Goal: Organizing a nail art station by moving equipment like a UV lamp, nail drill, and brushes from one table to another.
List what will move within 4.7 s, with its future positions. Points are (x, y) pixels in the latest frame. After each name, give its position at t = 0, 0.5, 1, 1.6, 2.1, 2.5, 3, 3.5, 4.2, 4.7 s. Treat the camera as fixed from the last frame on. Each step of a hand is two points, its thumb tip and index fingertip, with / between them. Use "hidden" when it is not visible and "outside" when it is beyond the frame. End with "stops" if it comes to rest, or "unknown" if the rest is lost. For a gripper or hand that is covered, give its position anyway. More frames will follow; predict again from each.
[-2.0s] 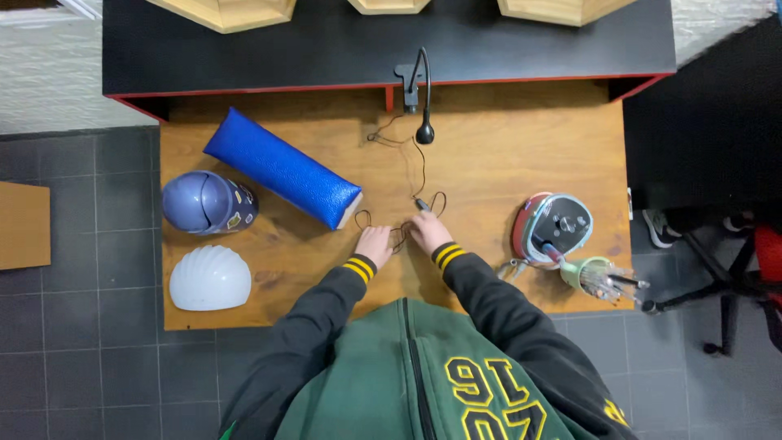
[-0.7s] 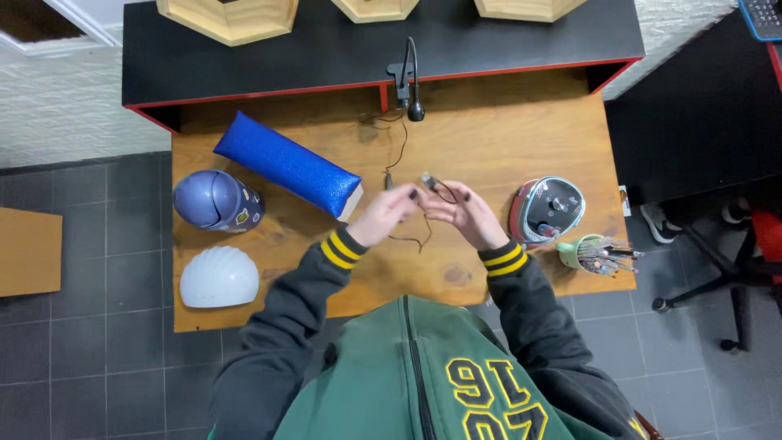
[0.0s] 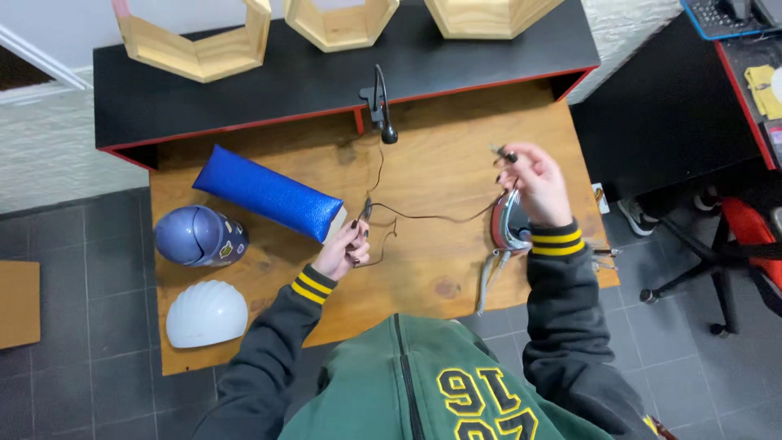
black lamp USB cable: (409, 216) (438, 181) (450, 96) outside outside outside outside outside outside outside
left hand: (360, 226)/(367, 231) (441, 199)/(452, 199) (437, 57)/(442, 41) outside outside outside outside outside outside outside
right hand: (512, 156)/(509, 148) (489, 116)/(481, 91) outside outside outside outside outside outside outside outside

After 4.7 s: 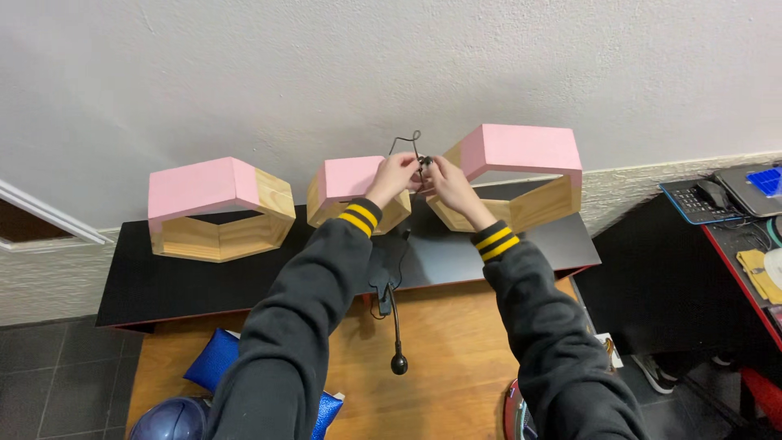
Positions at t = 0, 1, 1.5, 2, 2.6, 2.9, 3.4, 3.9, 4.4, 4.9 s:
black lamp USB cable: (422, 169) (421, 223) (423, 241) (419, 252) (412, 252) (411, 259) (408, 271) (420, 264) (421, 259) (420, 254)
left hand: (424, 165)/(429, 163) (411, 231)/(415, 218) (421, 251)/(422, 244) (416, 265)/(415, 253) (417, 254)/(410, 244) (394, 266)/(397, 253) (371, 316)/(368, 303) (375, 312)/(374, 301) (379, 320)/(376, 308) (384, 328)/(388, 304)
right hand: (422, 164)/(418, 161) (425, 204)/(432, 195) (425, 229)/(428, 206) (427, 239)/(433, 221) (413, 262)/(421, 240) (416, 266)/(420, 250) (402, 299)/(400, 294) (407, 303)/(408, 295) (408, 304)/(409, 291) (385, 366)/(379, 349)

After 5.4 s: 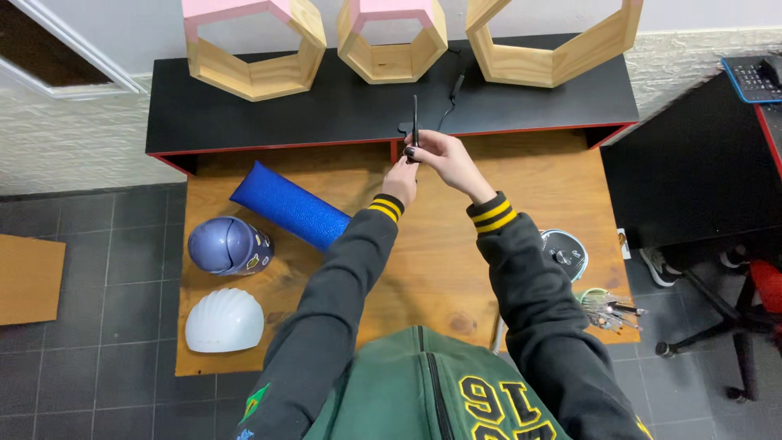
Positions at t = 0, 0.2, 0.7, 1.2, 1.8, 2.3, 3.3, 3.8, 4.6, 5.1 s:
black gooseneck clip lamp: (415, 128) (417, 127) (416, 129) (416, 129) (416, 129) (416, 129) (416, 129) (419, 146) (417, 154) (417, 154)
blue padded arm rest: (295, 208) (295, 208) (301, 208) (303, 212) (372, 222) (389, 223) (416, 228) (414, 226) stops
left hand: (415, 179)/(419, 153) (413, 182)/(416, 156) (283, 190)/(261, 173) (283, 186)/(244, 171) (342, 228)/(304, 210) (349, 250)/(357, 198) (379, 254)/(384, 208) (379, 253)/(382, 207) (382, 252)/(344, 215) (373, 249)/(342, 220)
right hand: (405, 152)/(403, 136) (407, 152)/(404, 136) (347, 254)/(369, 212) (332, 263)/(354, 213) (421, 257)/(422, 204) (427, 256)/(420, 206) (441, 166)/(431, 154) (412, 178)/(405, 165) (472, 219)/(493, 199) (461, 237)/(481, 217)

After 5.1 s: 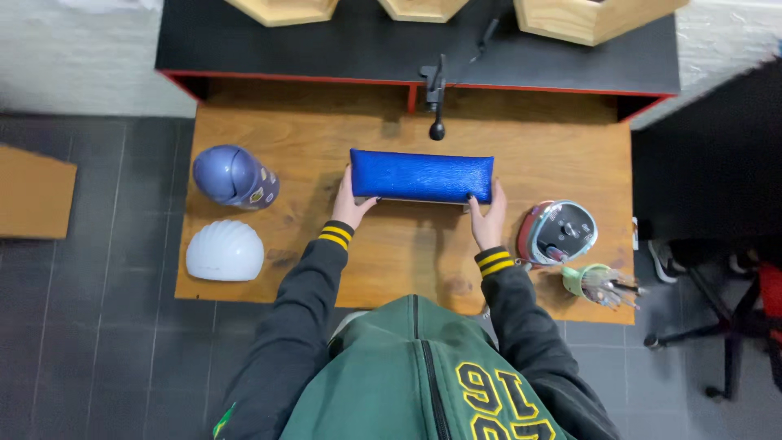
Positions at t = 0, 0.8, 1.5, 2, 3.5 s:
white shell-shaped UV nail lamp: (225, 252) (239, 252) (250, 248) (331, 253) (405, 237)
left hand: (378, 198)/(349, 163) (223, 274)/(182, 266) (216, 270)/(176, 244) (292, 283)/(277, 242) (397, 255)/(387, 230)
right hand: (471, 195)/(495, 177) (248, 279)/(247, 243) (221, 281)/(218, 231) (323, 286)/(326, 233) (422, 254)/(433, 229)

